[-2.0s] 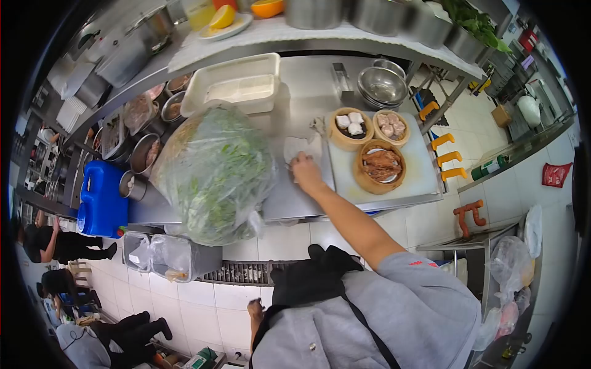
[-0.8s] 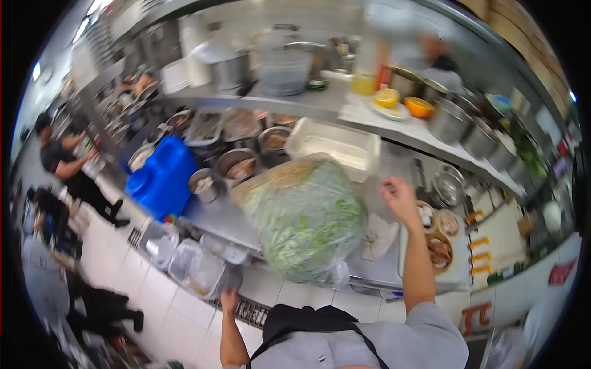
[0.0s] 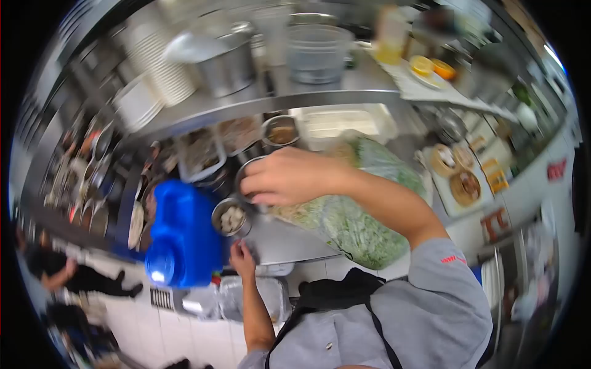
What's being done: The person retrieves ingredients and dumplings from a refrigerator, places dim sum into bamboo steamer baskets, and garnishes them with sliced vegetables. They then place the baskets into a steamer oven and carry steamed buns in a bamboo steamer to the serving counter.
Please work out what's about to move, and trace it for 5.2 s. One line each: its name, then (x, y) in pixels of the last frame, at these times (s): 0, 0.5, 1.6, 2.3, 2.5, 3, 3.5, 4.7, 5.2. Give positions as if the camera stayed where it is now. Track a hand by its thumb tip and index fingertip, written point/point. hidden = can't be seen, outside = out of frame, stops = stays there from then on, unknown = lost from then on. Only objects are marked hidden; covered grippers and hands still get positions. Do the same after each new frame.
right hand: (261, 199)/(256, 190) (224, 173)/(222, 165) (441, 216)/(443, 212) (432, 218)/(436, 212) (431, 217)/(435, 211) (430, 217)/(435, 210) (430, 217)/(434, 211) (431, 187)/(427, 171) (326, 156)/(309, 146)

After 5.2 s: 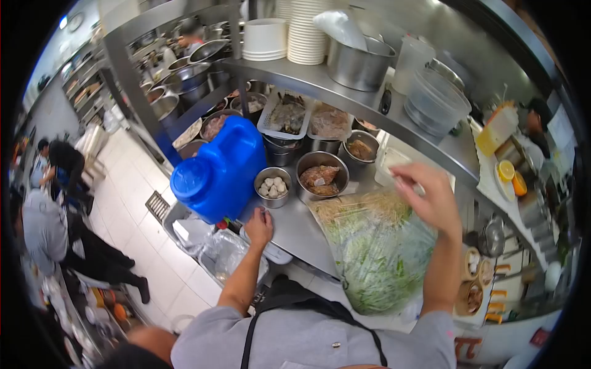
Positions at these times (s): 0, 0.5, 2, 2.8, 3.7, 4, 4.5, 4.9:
left hand: (267, 212)/(261, 210) (274, 213)/(268, 210) (273, 212)/(265, 207) (287, 216)/(275, 214) (271, 222)/(261, 219) (273, 229)/(266, 224) (156, 118)/(124, 115) (158, 122)/(131, 117)
right hand: (400, 187)/(393, 170) (325, 146)/(327, 139) (557, 194)/(557, 191) (556, 205)/(554, 201) (561, 201)/(563, 189) (471, 197)/(454, 166) (211, 44)/(209, 42) (201, 42)/(203, 37)

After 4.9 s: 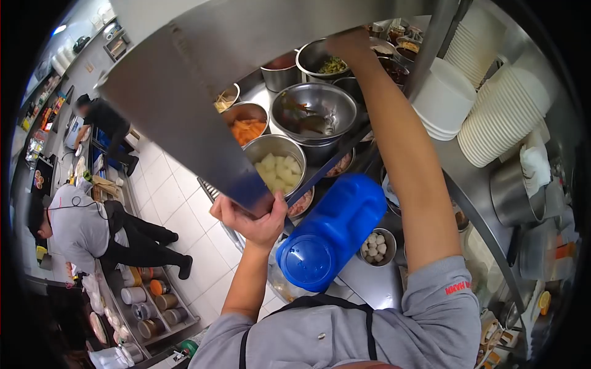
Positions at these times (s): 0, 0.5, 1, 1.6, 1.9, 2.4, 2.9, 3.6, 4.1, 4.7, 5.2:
steel bowl with chili scraps: (314, 113) (305, 89) (312, 108) stops
left hand: (273, 192)/(227, 193) (275, 195)/(228, 198) (277, 195)/(227, 198) (277, 198)/(232, 202) (277, 199)/(230, 203) (279, 200)/(226, 204) (281, 199)/(232, 203) (280, 199)/(232, 205) (278, 200)/(225, 205) (277, 197)/(231, 205) (280, 196)/(228, 199)
right hand: (330, 41)/(332, 33) (310, 61)/(309, 51) (308, 75)/(306, 66) (342, 22)/(350, 14) (337, 13)/(348, 5) (323, 7)/(335, 5) (305, 42)/(312, 31) (302, 27)/(308, 25) (289, 71)/(294, 70) (315, 157)/(321, 139) (351, 134)/(347, 112)

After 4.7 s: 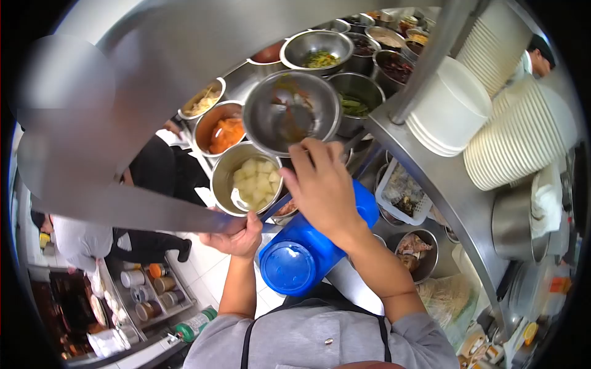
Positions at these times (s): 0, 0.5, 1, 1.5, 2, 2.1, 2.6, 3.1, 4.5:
steel bowl with chili scraps: (292, 113) (292, 113) (292, 113) (323, 89) (302, 118) (294, 113) (276, 207) hidden hidden
left hand: (253, 209)/(204, 219) (255, 208)/(201, 213) (256, 211)/(206, 213) (254, 270)/(229, 272) (304, 324)/(290, 319) (295, 328)/(283, 324) (256, 342)/(248, 337) (250, 316)/(247, 310) (264, 317)/(262, 296)
right hand: (290, 171)/(299, 151) (332, 148)/(328, 123) (335, 70)/(340, 59) (364, 56)/(370, 34) (355, 99)/(359, 84) (335, 92)/(341, 84) (343, 262)/(345, 246) (214, 324)/(213, 317) outside

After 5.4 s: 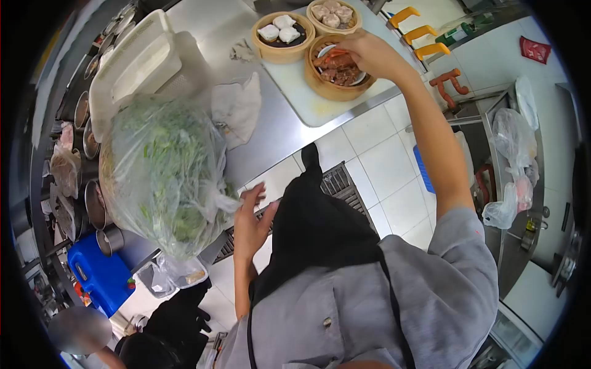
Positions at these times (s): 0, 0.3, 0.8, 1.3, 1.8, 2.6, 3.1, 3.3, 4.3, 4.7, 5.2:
bamboo steamer basket of chicken feet: (339, 67) (339, 67) (339, 67) (339, 67) (340, 68) (372, 69) (500, 88) (500, 71) outside outside outside
bamboo steamer basket of white dumplings: (282, 36) (282, 36) (282, 36) (282, 36) (282, 35) (307, 17) (470, 23) (483, 23) outside outside hidden
bamboo steamer basket of pink siu mai: (333, 17) (333, 17) (333, 17) (333, 17) (333, 16) (367, 8) (492, 33) (502, 39) outside outside hidden
red chili strips: (336, 54) (330, 63) (331, 61) (333, 58) (333, 58) (366, 60) (500, 83) (501, 67) outside outside outside
left hand: (275, 204)/(262, 185) (326, 71)/(322, 58) (333, 57)/(331, 51) (325, 50)/(322, 45) (275, 61)/(257, 53) (266, 96)/(252, 91) (405, 55)/(394, 44) (440, 42)/(433, 30) outside outside outside
right hand: (353, 56)/(340, 51) (352, 51)/(339, 48) (345, 46)/(336, 47) (349, 30)/(342, 28) (326, 38)/(308, 32) (362, 35)/(343, 21) (498, 57)/(490, 39) (499, 50)/(495, 37) outside outside outside

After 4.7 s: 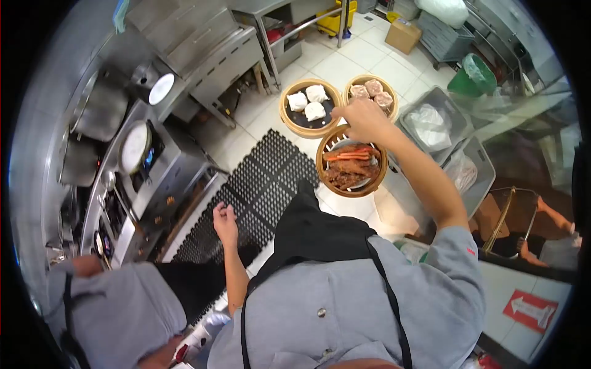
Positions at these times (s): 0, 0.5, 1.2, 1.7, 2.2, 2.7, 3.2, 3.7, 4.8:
bamboo steamer basket of chicken feet: (351, 162) (311, 64) (299, 15) outside outside (264, 2) (260, 4) (260, 4) (242, 22)
bamboo steamer basket of white dumplings: (310, 107) (277, 30) outside outside outside outside stops
bamboo steamer basket of pink siu mai: (370, 98) (323, 26) outside outside outside outside outside stops
red chili strips: (349, 154) (311, 59) (301, 12) outside outside outside outside outside (237, 19)
steel steamer drawer with buns and dumplings: hidden (183, 17) (186, 15) (206, 19) (218, 28) (218, 31) (195, 20) (187, 17) (187, 17)
steel steamer drawer with yellow rolls: hidden (199, 42) (199, 42) hidden hidden hidden hidden (202, 40) (240, 62)
left hand: (229, 207)/(224, 203) (203, 55)/(206, 59) (187, 12)/(188, 13) (205, 20)/(211, 19) (217, 30)/(224, 31) (216, 32)/(220, 32) (192, 20)/(196, 21) (193, 38)/(199, 41) (242, 58)/(245, 57)
right hand: (351, 129)/(338, 119) (309, 43)/(299, 37) (298, 4)/outside outside outside outside outside outside (250, 10)/(253, 12)

